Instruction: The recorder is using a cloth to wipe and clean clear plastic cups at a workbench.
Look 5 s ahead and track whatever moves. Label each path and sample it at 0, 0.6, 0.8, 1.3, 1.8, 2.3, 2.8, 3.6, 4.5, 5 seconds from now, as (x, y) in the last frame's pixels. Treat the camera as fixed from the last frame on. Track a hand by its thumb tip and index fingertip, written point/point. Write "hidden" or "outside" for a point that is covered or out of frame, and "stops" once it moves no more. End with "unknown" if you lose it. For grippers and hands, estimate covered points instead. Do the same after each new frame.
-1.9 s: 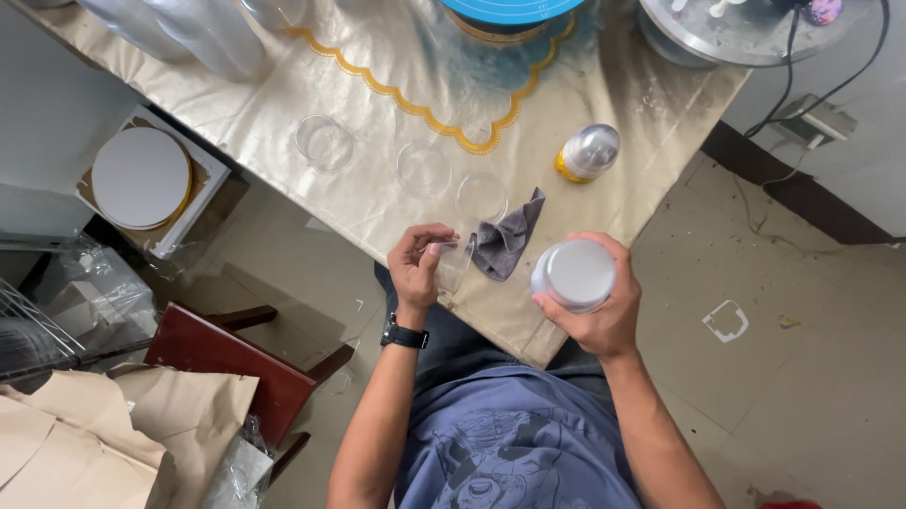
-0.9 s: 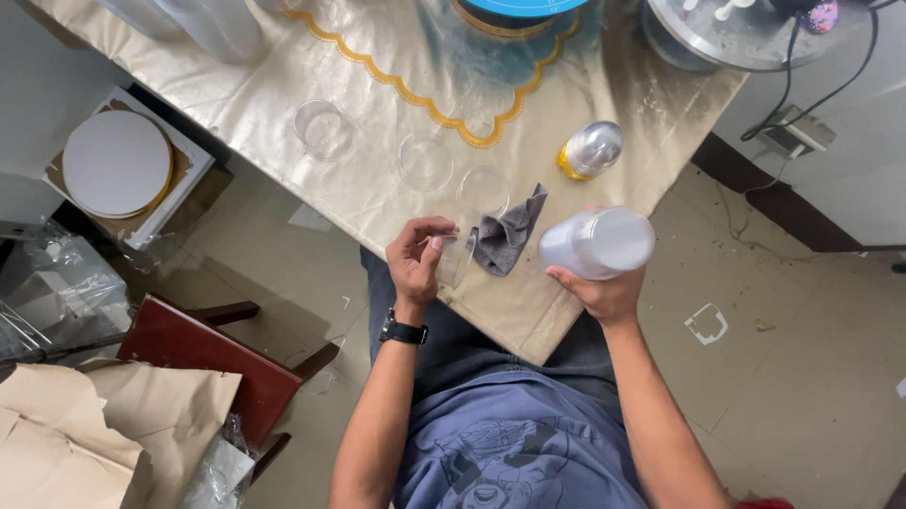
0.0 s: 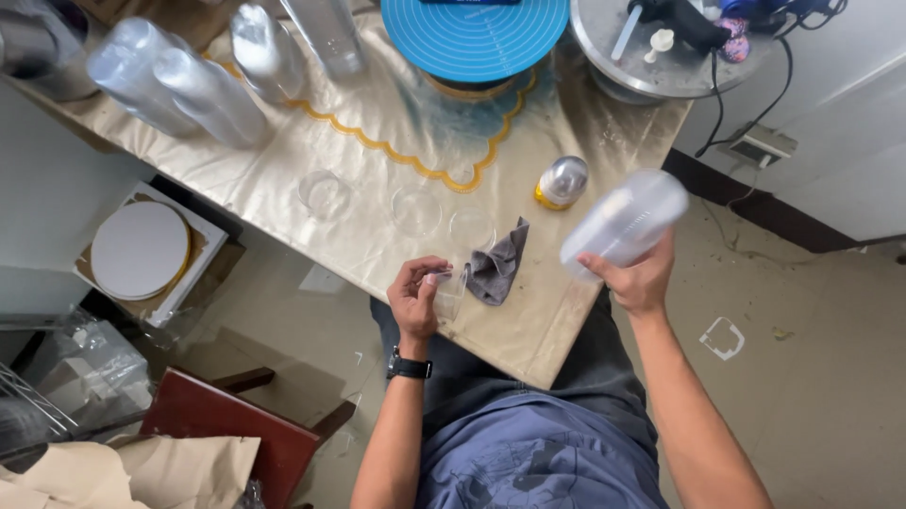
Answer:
tall stack of plastic cups: (624, 225) (608, 220) (609, 228) (602, 219) stops
grey cloth: (495, 267) (495, 267) (495, 267) (495, 267) (447, 293) (462, 287) (441, 288) (479, 317) (511, 358) (519, 371)
small clear plastic cup: (447, 291) (448, 287) (447, 291) (445, 287) (439, 285) (451, 285) (435, 284) (471, 305) (504, 351) (510, 361)
left hand: (433, 274)/(436, 260) (432, 272)/(436, 258) (431, 277)/(436, 260) (441, 276)/(439, 259) (435, 275)/(438, 258) (444, 273)/(444, 258) (417, 275)/(434, 260) (457, 323)/(453, 284) (504, 348)/(496, 313) (512, 361)/(505, 323)
right hand: (585, 254)/(637, 199) (572, 255)/(620, 205) (568, 274)/(611, 234) (510, 285)/(523, 253) (441, 317)/(440, 300) (472, 305)/(452, 285) (456, 358)/(432, 308) (487, 336)/(475, 321) (502, 391)/(492, 354) (504, 402)/(495, 367)

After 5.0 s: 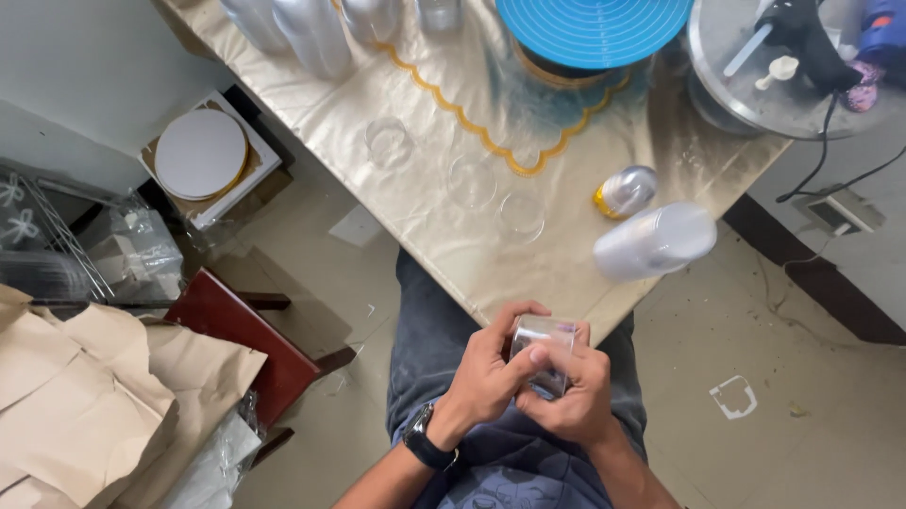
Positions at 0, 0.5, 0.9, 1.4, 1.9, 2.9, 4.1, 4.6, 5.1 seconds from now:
grey cloth: (546, 362) (543, 353) (556, 333) stops
small clear plastic cup: (542, 349) (545, 327) (403, 120) (407, 119) (412, 129) stops
left hand: (544, 350)/(544, 314) (544, 325)/(534, 288) (425, 127)/(390, 104) (428, 133)/(393, 109) (435, 150)/(386, 115) (509, 202)/(492, 153) stops
right hand: (522, 387)/(525, 352) (512, 366)/(536, 369) (533, 324)/(556, 335) stops

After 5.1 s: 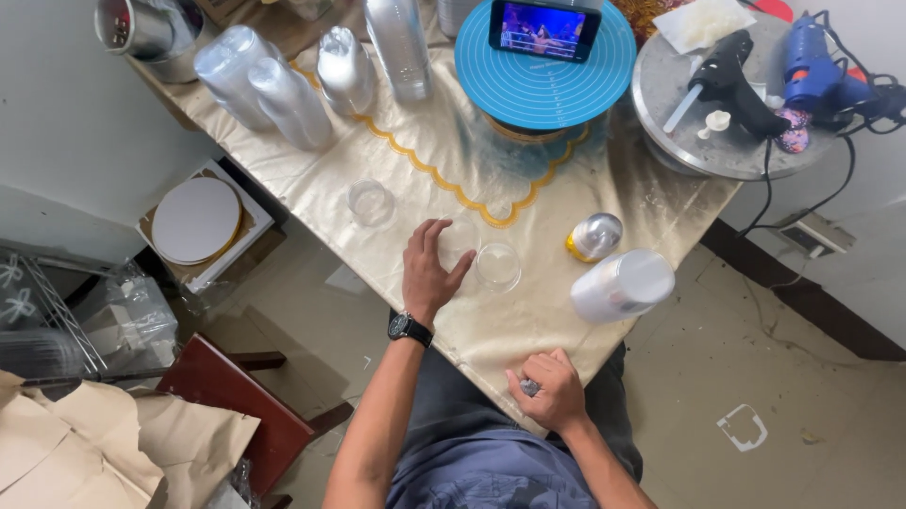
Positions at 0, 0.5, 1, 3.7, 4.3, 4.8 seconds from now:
grey cloth: (531, 386) (530, 390) (528, 388) hidden (651, 416) (448, 390)
wide clear plastic cup: (456, 240) (456, 240) (456, 240) (441, 255) (473, 314) (467, 358)
left hand: (473, 256)/(447, 222) (470, 255)/(444, 222) (469, 254)/(442, 222) (457, 264)/(426, 236) (470, 323)/(464, 297) (442, 331)/(484, 327)

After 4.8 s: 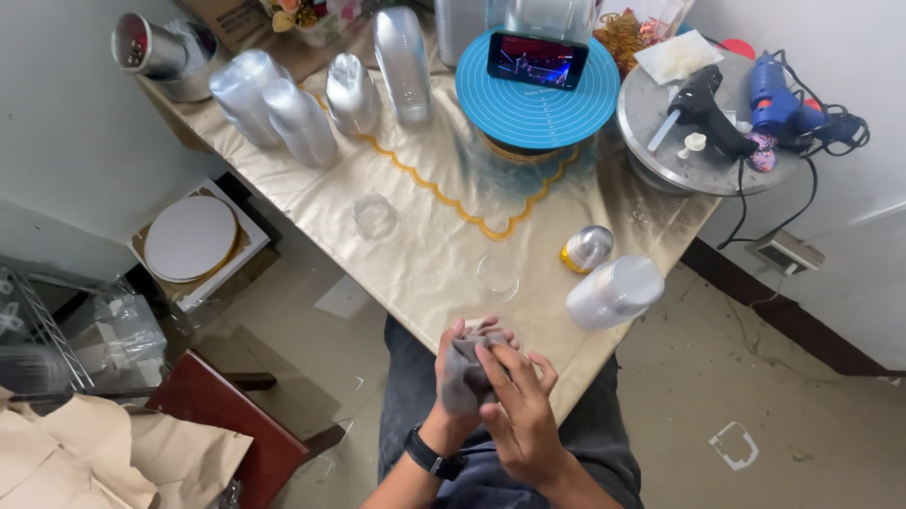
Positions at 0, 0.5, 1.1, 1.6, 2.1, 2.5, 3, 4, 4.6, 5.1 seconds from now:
grey cloth: (467, 370) (502, 399) (512, 388) (537, 420) (583, 416) (557, 374) (550, 379) (532, 343) (534, 363) (562, 412)
wide clear plastic cup: (478, 349) (511, 362) (510, 365) (521, 384) (560, 368) (549, 343) (550, 345) (542, 343) (532, 348) (549, 376)
left hand: (456, 322)/(495, 320) (484, 334)/(522, 332) (514, 345)/(520, 325) (524, 374)/(541, 355) (530, 388)/(553, 298) (528, 358)/(531, 304) (558, 352)/(558, 304) (573, 362)/(548, 308) (540, 344)/(527, 302) (549, 414)/(558, 332)
right hand: (473, 405)/(487, 347) (535, 372)/(541, 362) (474, 472)/(501, 363) (534, 497)/(504, 400) (619, 501)/(537, 396) (551, 459)/(541, 359) (561, 471)/(530, 382) (506, 429)/(510, 379) (505, 421)/(522, 360) (584, 494)/(530, 409)

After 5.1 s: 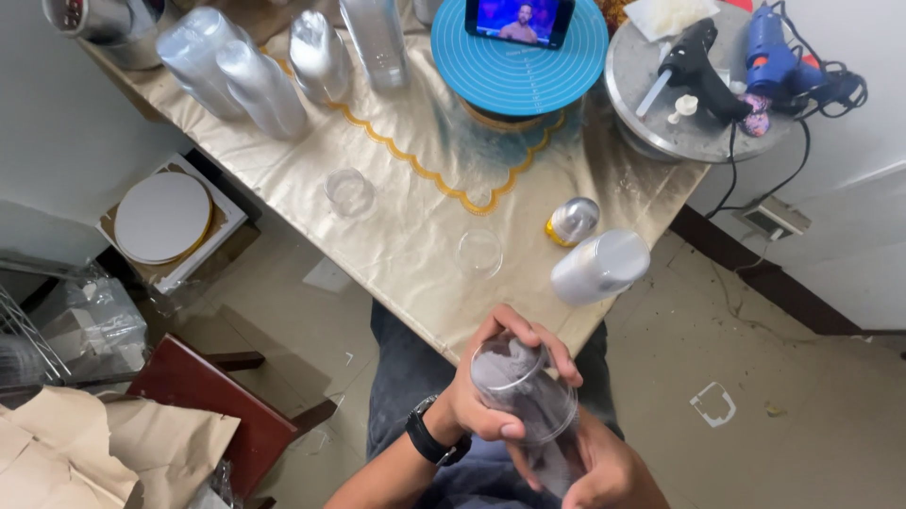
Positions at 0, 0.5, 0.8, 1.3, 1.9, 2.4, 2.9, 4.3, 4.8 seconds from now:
grey cloth: (538, 417) (565, 411) (562, 407) (548, 391) (575, 408) (533, 416) (542, 402) (552, 392) (574, 436)
wide clear plastic cup: (521, 387) (534, 381) (522, 376) (532, 388) (512, 379) (500, 385) (534, 387) (528, 361) (576, 424)
left hand: (520, 431)/(532, 339) (552, 430)/(549, 348) (547, 423)/(536, 341) (538, 429)/(538, 352) (530, 405)/(508, 347) (500, 378)/(509, 353) (511, 368)/(535, 353) (525, 355)/(548, 332) (580, 434)/(588, 380)
right hand: (558, 507)/(507, 413) (579, 386)/(537, 356) (566, 372)/(530, 358) (527, 398)/(521, 394) (611, 434)/(570, 378) (524, 452)/(519, 430) (507, 418)/(520, 396) (546, 421)/(538, 387) (562, 450)/(561, 438)

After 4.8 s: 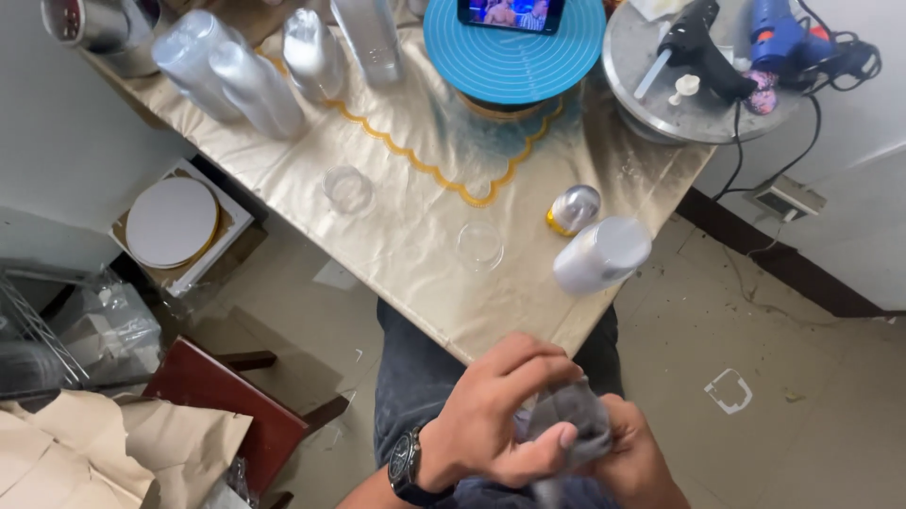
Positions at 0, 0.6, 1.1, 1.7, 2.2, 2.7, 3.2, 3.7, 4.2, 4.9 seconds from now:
grey cloth: (569, 428) (502, 444) (508, 419) (494, 393) (507, 389) (482, 404) (521, 380) (600, 383) (548, 384) (518, 334)
wide clear plastic cup: (561, 418) (502, 419) (506, 395) (479, 371) (490, 387) (482, 384) (514, 362) (562, 371) (507, 348) (433, 320)
left hand: (565, 428)/(573, 373) (489, 393)/(518, 394) (496, 375)/(519, 379) (464, 335)/(494, 328) (488, 370)/(501, 357) (472, 353)/(494, 353) (502, 339)/(517, 326) (564, 418)/(582, 353) (515, 358)/(500, 309) (450, 318)/(421, 291)
right hand: (557, 443)/(557, 431) (509, 471)/(501, 450) (515, 459)/(508, 436) (491, 426)/(484, 403) (499, 400)/(492, 392) (485, 429)/(479, 412) (523, 418)/(517, 401) (618, 400)/(597, 370) (535, 411)/(522, 378) (513, 356)/(517, 337)

